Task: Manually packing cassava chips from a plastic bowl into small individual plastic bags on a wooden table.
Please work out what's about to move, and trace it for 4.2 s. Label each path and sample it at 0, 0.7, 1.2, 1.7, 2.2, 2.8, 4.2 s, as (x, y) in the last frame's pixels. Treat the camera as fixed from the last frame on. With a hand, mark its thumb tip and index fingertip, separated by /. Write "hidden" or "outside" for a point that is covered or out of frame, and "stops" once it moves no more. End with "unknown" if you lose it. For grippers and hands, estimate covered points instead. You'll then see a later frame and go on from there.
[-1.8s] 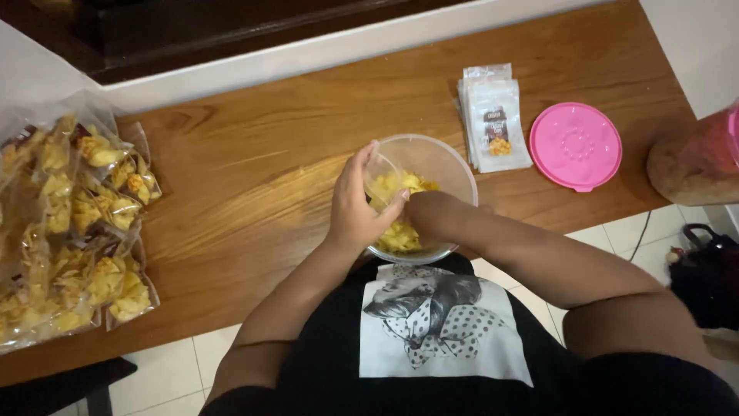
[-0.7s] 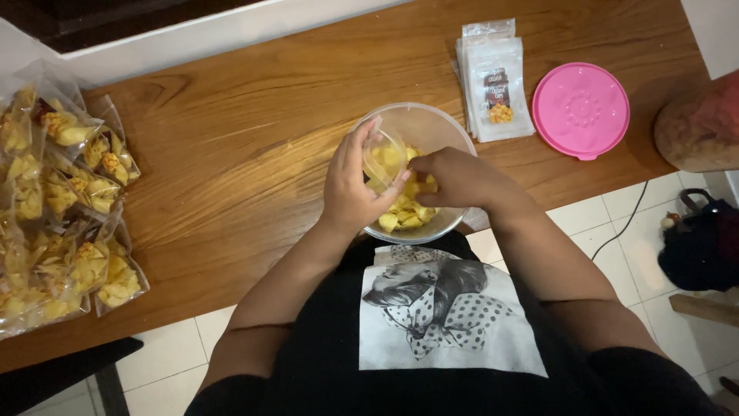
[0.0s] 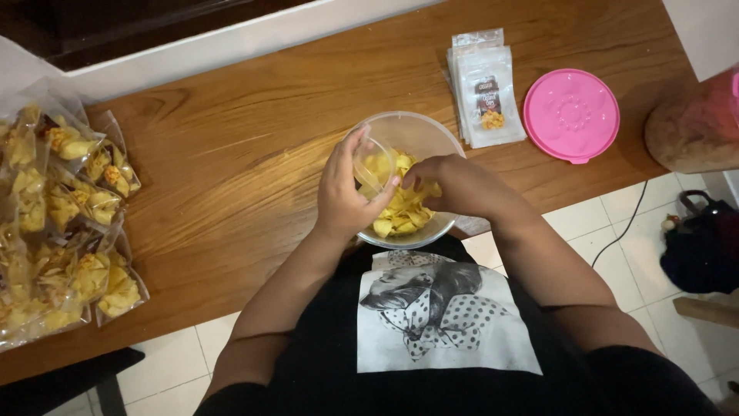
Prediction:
clear zip bag with brown label: (372, 165) (373, 169) (373, 169) (376, 171) (379, 168) (382, 167) (417, 167)
handful of yellow cassava chips: (425, 190) (425, 141) (415, 145) (420, 143) (398, 146) hidden hidden
left hand: (397, 176)/(364, 125) (400, 181)/(366, 129) (401, 181)/(367, 127) (398, 185)/(370, 128) (404, 187)/(374, 129) (407, 190)/(373, 132) (438, 183)/(416, 127)
right hand: (426, 207)/(412, 188) (427, 168)/(425, 128) (421, 171)/(417, 129) (411, 173)/(408, 126) (403, 153)/(386, 127) (387, 197)/(379, 203) (432, 219)/(436, 201)

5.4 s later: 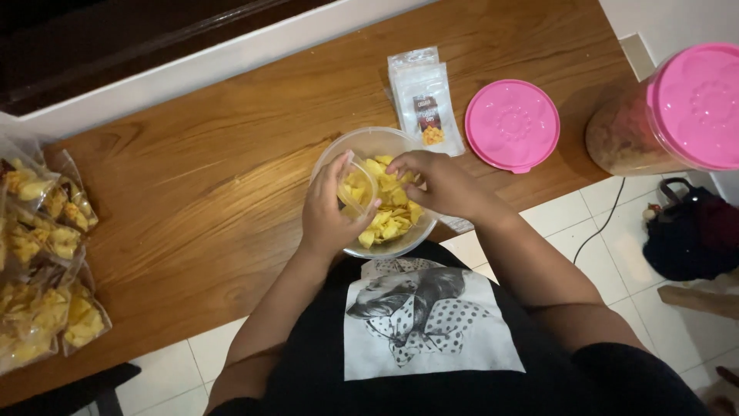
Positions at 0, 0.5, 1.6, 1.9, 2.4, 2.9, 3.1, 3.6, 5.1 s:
clear zip bag with brown label: (354, 188) (373, 192) (353, 183) (358, 185) (356, 187) (367, 191) (368, 194) (370, 193) (372, 177)
handful of yellow cassava chips: hidden hidden hidden hidden (396, 180) (391, 168) (388, 166) (381, 173) hidden
left hand: (380, 202)/(349, 154) (398, 210)/(376, 156) (382, 191)/(338, 151) (385, 197)/(347, 154) (384, 199)/(345, 157) (391, 200)/(354, 158) (391, 199)/(357, 158) (392, 201)/(361, 158) (377, 208)/(340, 130)
right hand: (405, 187)/(391, 168) (419, 179)/(412, 153) (398, 232)/(394, 204) (400, 225)/(395, 205) (402, 191)/(388, 177) (398, 174)/(391, 152) (391, 180)/(384, 157) (379, 174)/(378, 158) (379, 193)/(377, 150)

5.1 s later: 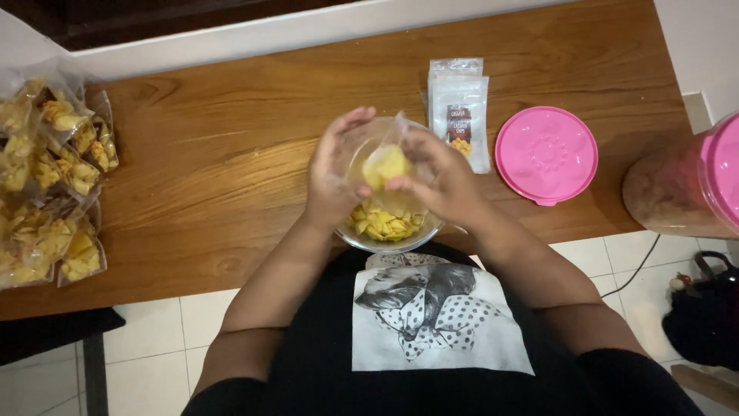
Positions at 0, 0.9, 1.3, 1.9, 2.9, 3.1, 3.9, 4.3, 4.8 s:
clear zip bag with brown label: (383, 168) (380, 183) (387, 182) (400, 191) (380, 153) (381, 155) (396, 181) (390, 176) (353, 174)
left hand: (380, 199)/(361, 113) (382, 150)/(378, 151) (387, 155)/(387, 160) (401, 163)/(405, 166) (395, 192)/(359, 163) (401, 193)/(364, 158) (394, 218)/(395, 170) (382, 194)/(392, 155) (352, 165)/(345, 150)
right hand: (388, 186)/(394, 142) (394, 156)/(396, 149) (393, 155)/(401, 155) (407, 166)/(413, 164) (384, 194)/(393, 164) (383, 191)/(399, 178) (397, 216)/(421, 152) (389, 202)/(419, 158) (427, 186)/(440, 163)

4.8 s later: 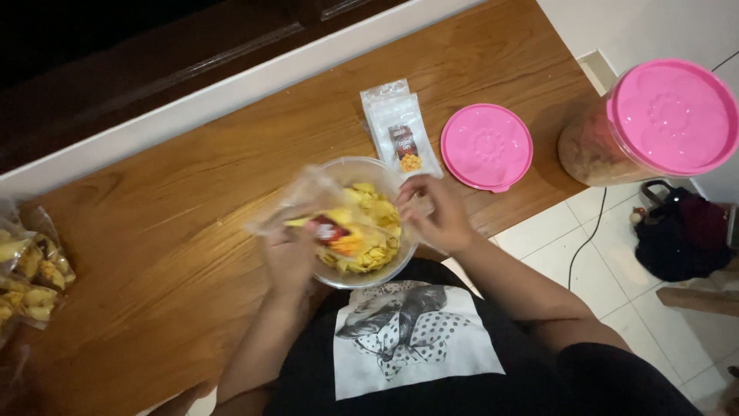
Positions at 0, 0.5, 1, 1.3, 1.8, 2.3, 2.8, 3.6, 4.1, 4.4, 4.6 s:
clear zip bag with brown label: (323, 226) (202, 259) (273, 252) (288, 230) (299, 222) (290, 216) (285, 205) stops
left hand: (320, 217)/(309, 204) (185, 244)/(184, 257) (263, 235)/(255, 239) (280, 219)/(256, 206) (297, 228)/(271, 201) (293, 228)/(273, 206) (293, 222)/(282, 207) (295, 220)/(279, 206) (293, 221)/(281, 209) stops
right hand: (395, 215)/(400, 189) (428, 167)/(435, 165) (398, 170)/(429, 152) (414, 169)/(435, 151) (427, 167)/(442, 155) (402, 139)/(407, 103) (400, 140)/(400, 102) (401, 142)/(402, 103) (397, 131)/(404, 99) (396, 139)/(407, 102) (397, 117)/(406, 104)

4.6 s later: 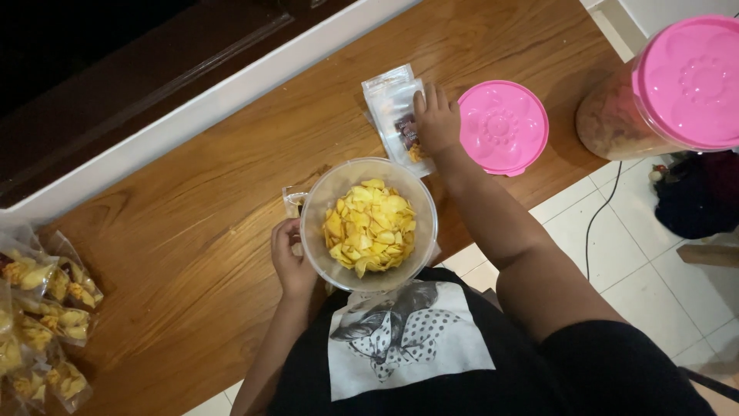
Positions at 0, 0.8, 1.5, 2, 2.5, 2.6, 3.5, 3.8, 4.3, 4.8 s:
clear zip bag with brown label: (409, 129) (310, 210) (297, 241) (316, 232) (320, 224) (321, 224) (408, 209) (398, 204) (342, 248) (350, 241)
left hand: (313, 233)/(301, 221) (359, 248)/(351, 244) (355, 278)/(345, 276) (357, 291)/(341, 293) (347, 281)/(344, 290) (352, 282)/(346, 292) (372, 244)/(372, 230) (354, 222)/(347, 222) (378, 242)/(345, 206) (364, 228)/(323, 196)
right hand: (407, 106)/(417, 92) (353, 257)/(330, 228) (364, 288)/(345, 270) (369, 282)/(357, 246) (371, 273)/(362, 241) (365, 272)/(361, 249) (372, 251)/(405, 249) (384, 237)/(406, 236) (388, 229)/(398, 222) (377, 262)/(362, 263)

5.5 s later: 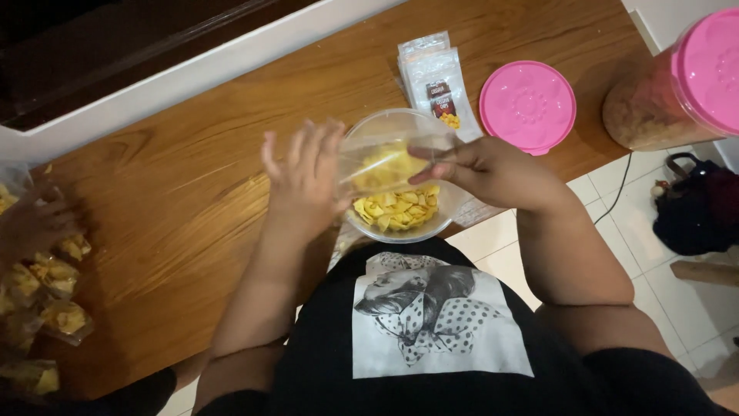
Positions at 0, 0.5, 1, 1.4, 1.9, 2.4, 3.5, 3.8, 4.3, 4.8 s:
clear zip bag with brown label: (375, 165) (311, 167) (318, 171) (323, 171) (363, 191) (378, 188) (373, 183) (377, 181) (377, 179) (373, 174)
handful of yellow cassava chips: hidden hidden hidden hidden (407, 162) (423, 159) (403, 158) (401, 153) (400, 159) (392, 161)
left hand: (350, 196)/(342, 128) (357, 193)/(288, 143) (363, 210)/(298, 152) (373, 208)/(301, 138) (394, 231)/(347, 156) (393, 220)/(362, 158) (398, 199)/(356, 144) (416, 201)/(357, 146) (403, 195)/(357, 147) (403, 187)/(349, 142)
right hand: (424, 167)/(412, 179) (386, 141)/(391, 145) (381, 216)/(369, 174) (398, 218)/(367, 179) (414, 197)/(399, 143) (430, 169)/(428, 132) (401, 183)/(395, 141) (399, 169)/(389, 129) (402, 169)/(397, 138) (404, 169)/(400, 140)

